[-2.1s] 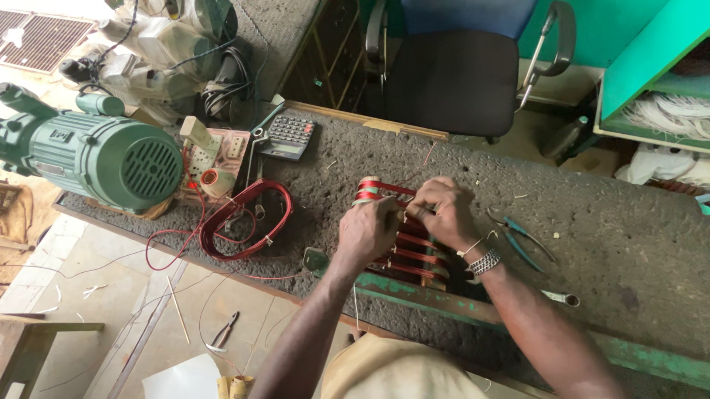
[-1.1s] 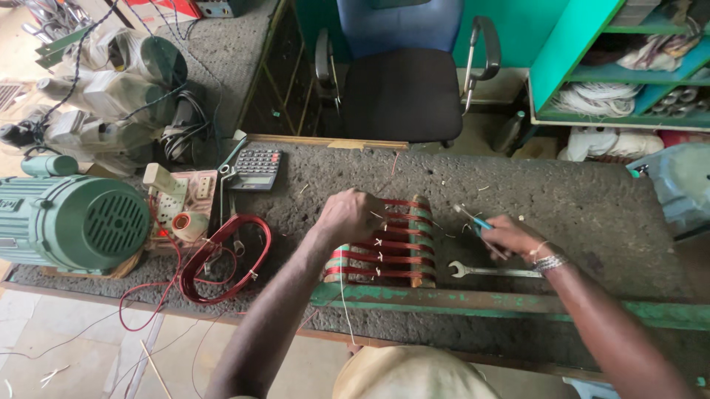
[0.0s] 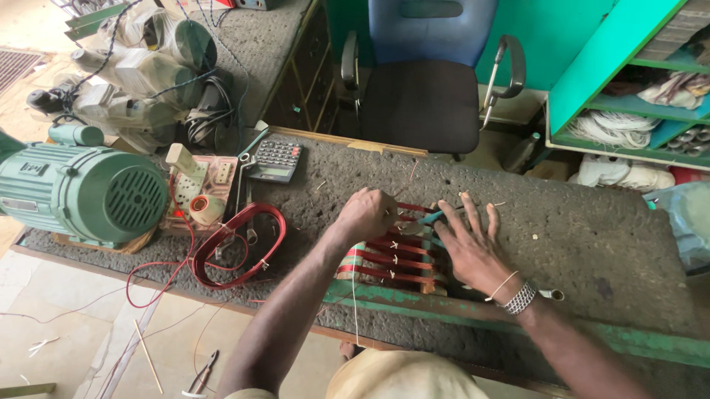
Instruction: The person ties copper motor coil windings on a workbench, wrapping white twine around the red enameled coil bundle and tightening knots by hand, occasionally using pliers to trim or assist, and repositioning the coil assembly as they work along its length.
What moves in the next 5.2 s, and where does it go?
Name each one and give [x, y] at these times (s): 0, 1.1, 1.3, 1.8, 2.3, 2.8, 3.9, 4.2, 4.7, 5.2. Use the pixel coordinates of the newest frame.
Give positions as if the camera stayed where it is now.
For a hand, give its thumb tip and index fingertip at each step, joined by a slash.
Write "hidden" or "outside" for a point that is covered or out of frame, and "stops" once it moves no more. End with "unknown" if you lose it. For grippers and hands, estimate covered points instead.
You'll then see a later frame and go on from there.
teal-handled cutting pliers: [427, 222] [483, 237] [504, 236] stops
length of white twine: [355, 286] [357, 278] [359, 275] [359, 281] [356, 278] [348, 292] [350, 323] [390, 214] [349, 324] [351, 324]
left hand: [393, 216]/[393, 218] [390, 197]/[405, 175] [408, 203]/[419, 185] [391, 200]/[392, 207] [392, 214]/[385, 219] [394, 223]/[391, 218] [393, 217]/[393, 215] [389, 216]/[384, 216] stops
right hand: [461, 249]/[441, 224] [474, 236]/[479, 220] [425, 224]/[430, 203] [466, 220]/[469, 208] [403, 229]/[399, 226] [399, 202]/[403, 199] [400, 212]/[402, 210] [397, 210]/[399, 203] [393, 229]/[392, 219] [400, 212]/[403, 209]

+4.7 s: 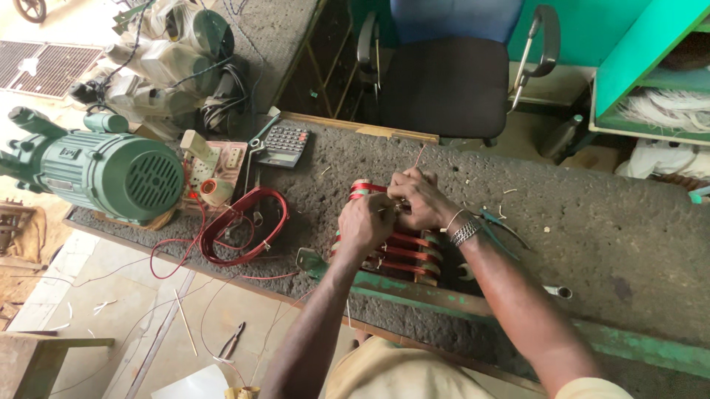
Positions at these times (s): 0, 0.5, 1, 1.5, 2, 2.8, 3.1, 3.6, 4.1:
length of white twine: [348, 307] [350, 307] [349, 307] [350, 282] [349, 306] [348, 303] [347, 294] [347, 290] [357, 268]
left hand: [391, 209]/[390, 205] [395, 204]/[392, 200] [395, 203]/[391, 201] [399, 198]/[401, 196] [389, 204]/[388, 202] [389, 203]/[386, 202] [388, 202]/[390, 198] [387, 209]/[381, 204] [400, 199]/[406, 199]
right hand: [397, 216]/[397, 206] [404, 199]/[408, 196] [401, 199]/[404, 195] [408, 203]/[411, 198] [399, 205]/[395, 197] [397, 204]/[397, 201] [398, 213]/[402, 203] [422, 201]/[429, 200] [506, 255]/[509, 240]

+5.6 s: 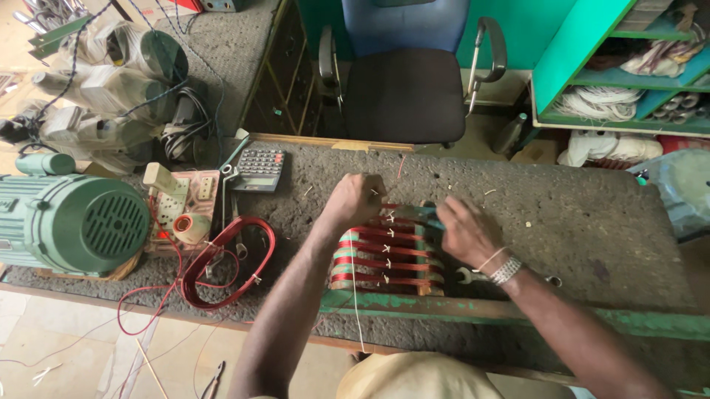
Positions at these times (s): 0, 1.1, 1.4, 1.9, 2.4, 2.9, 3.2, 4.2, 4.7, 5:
teal-handled cutting pliers: [423, 215] hidden hidden [490, 228] stops
length of white twine: [355, 283] [352, 283] [352, 279] [353, 285] [355, 275] [353, 282] [355, 288] [355, 309] [355, 286] [353, 290]
left hand: [384, 196]/[385, 195] [383, 191]/[382, 195] [387, 198]/[392, 200] [384, 197]/[382, 197] [386, 207]/[385, 208] [369, 197]/[362, 194] [388, 191]/[387, 193] [379, 200]/[378, 200] [382, 191]/[378, 196] [375, 191]/[369, 195]
right hand: [455, 225]/[449, 218] [444, 203]/[446, 191] [401, 217]/[395, 214] [393, 193]/[392, 191] [399, 213]/[388, 210] [400, 204]/[402, 202] [397, 192]/[400, 191] [387, 200]/[391, 195] [397, 198]/[396, 195] [392, 191]/[396, 190]

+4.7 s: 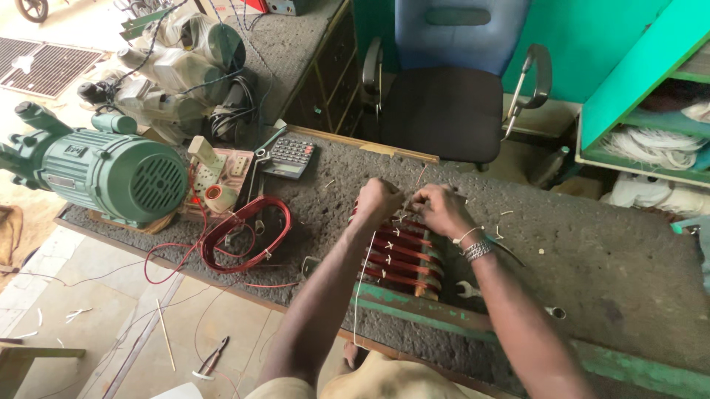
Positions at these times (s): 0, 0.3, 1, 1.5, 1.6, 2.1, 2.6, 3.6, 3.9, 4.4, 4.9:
teal-handled cutting pliers: [500, 246] [500, 246] [500, 246] [500, 246] [500, 246] [500, 246] [479, 234] [443, 214] [426, 207] [430, 215] [500, 225]
length of white twine: [359, 283] [357, 286] [354, 301] [354, 307] [355, 307] [355, 303] [356, 285] [360, 274] [360, 272] [360, 270] [373, 265]
left hand: [401, 197]/[396, 202] [394, 196]/[388, 199] [394, 202]/[391, 204] [395, 205]/[393, 207] [397, 204]/[395, 205] [397, 202]/[396, 204] [394, 211]/[396, 200] [400, 201]/[401, 199] [400, 199]/[404, 197] [400, 192]/[403, 190] [446, 189]/[446, 193]
right hand: [414, 206]/[414, 203] [410, 198]/[414, 198] [405, 202]/[408, 198] [403, 207]/[404, 204] [403, 207]/[404, 204] [409, 206]/[410, 205] [433, 203]/[444, 202] [469, 237]/[457, 215] [456, 233]/[445, 210] [455, 225]/[450, 220] [442, 240]/[448, 214]

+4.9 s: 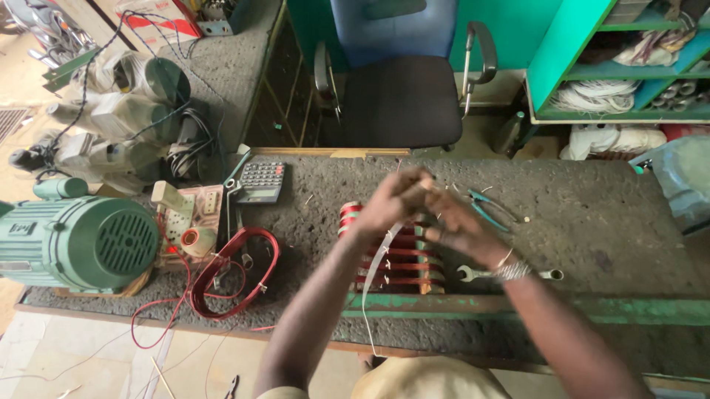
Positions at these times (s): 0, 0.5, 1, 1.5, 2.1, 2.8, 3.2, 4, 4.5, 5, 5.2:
red coil winding on former with green bar: [392, 249] [392, 249] [381, 265] [387, 200] [396, 203] [400, 201] [391, 203] [388, 284] [391, 256] [390, 247] [390, 247]
length of white twine: [372, 272] [467, 287] [550, 300] [623, 311] hidden hidden hidden [623, 321] [606, 298] [430, 312] [405, 281]
left hand: [426, 181]/[427, 185] [336, 204]/[326, 218] [353, 208]/[351, 219] [347, 164]/[331, 150] [355, 224]/[326, 179] [201, 200]/[208, 198] [354, 141]/[347, 159] [356, 298]/[340, 276] [374, 305]/[354, 271] [391, 285]/[420, 291] [370, 242]/[385, 249]
right hand: [434, 231]/[433, 204] [624, 305]/[609, 319] [674, 313]/[656, 327] [626, 229]/[614, 248] [568, 229]/[589, 246] [556, 225]/[569, 241] [546, 216]/[568, 208] [553, 248]/[567, 221] [548, 222]/[570, 200] [436, 278]/[431, 278] [420, 312]/[414, 307]

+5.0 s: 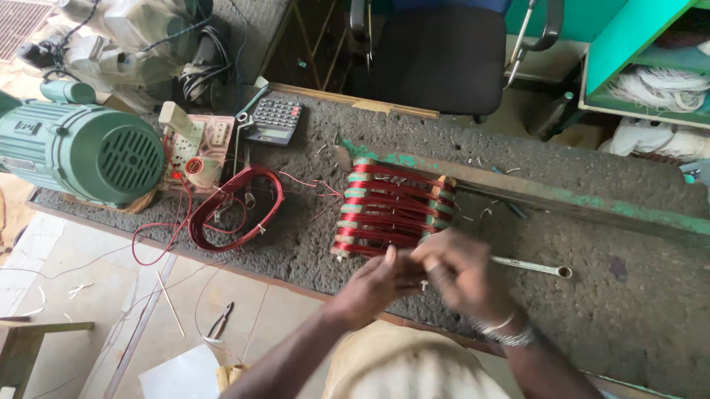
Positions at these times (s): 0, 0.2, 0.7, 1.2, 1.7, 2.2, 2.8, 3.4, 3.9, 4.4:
length of white twine: [424, 285] [404, 250] [417, 255] [385, 244] [396, 292] [370, 289] [373, 284] [381, 286] stops
left hand: [390, 251]/[419, 262] [376, 204]/[390, 214] [369, 192]/[378, 205] [363, 195]/[390, 188] [391, 243]/[390, 242] [347, 201]/[352, 193] [397, 212]/[393, 212] [386, 217]/[381, 213] [388, 226]/[391, 223] [386, 220]/[389, 214]
right hand: [437, 253]/[432, 252] [414, 283]/[409, 278] [422, 279]/[422, 272] [395, 257]/[397, 250] [423, 240]/[424, 238] [458, 231]/[457, 229] [433, 234]/[436, 230] [401, 213]/[404, 209] [405, 199]/[408, 195] [400, 224]/[389, 226]

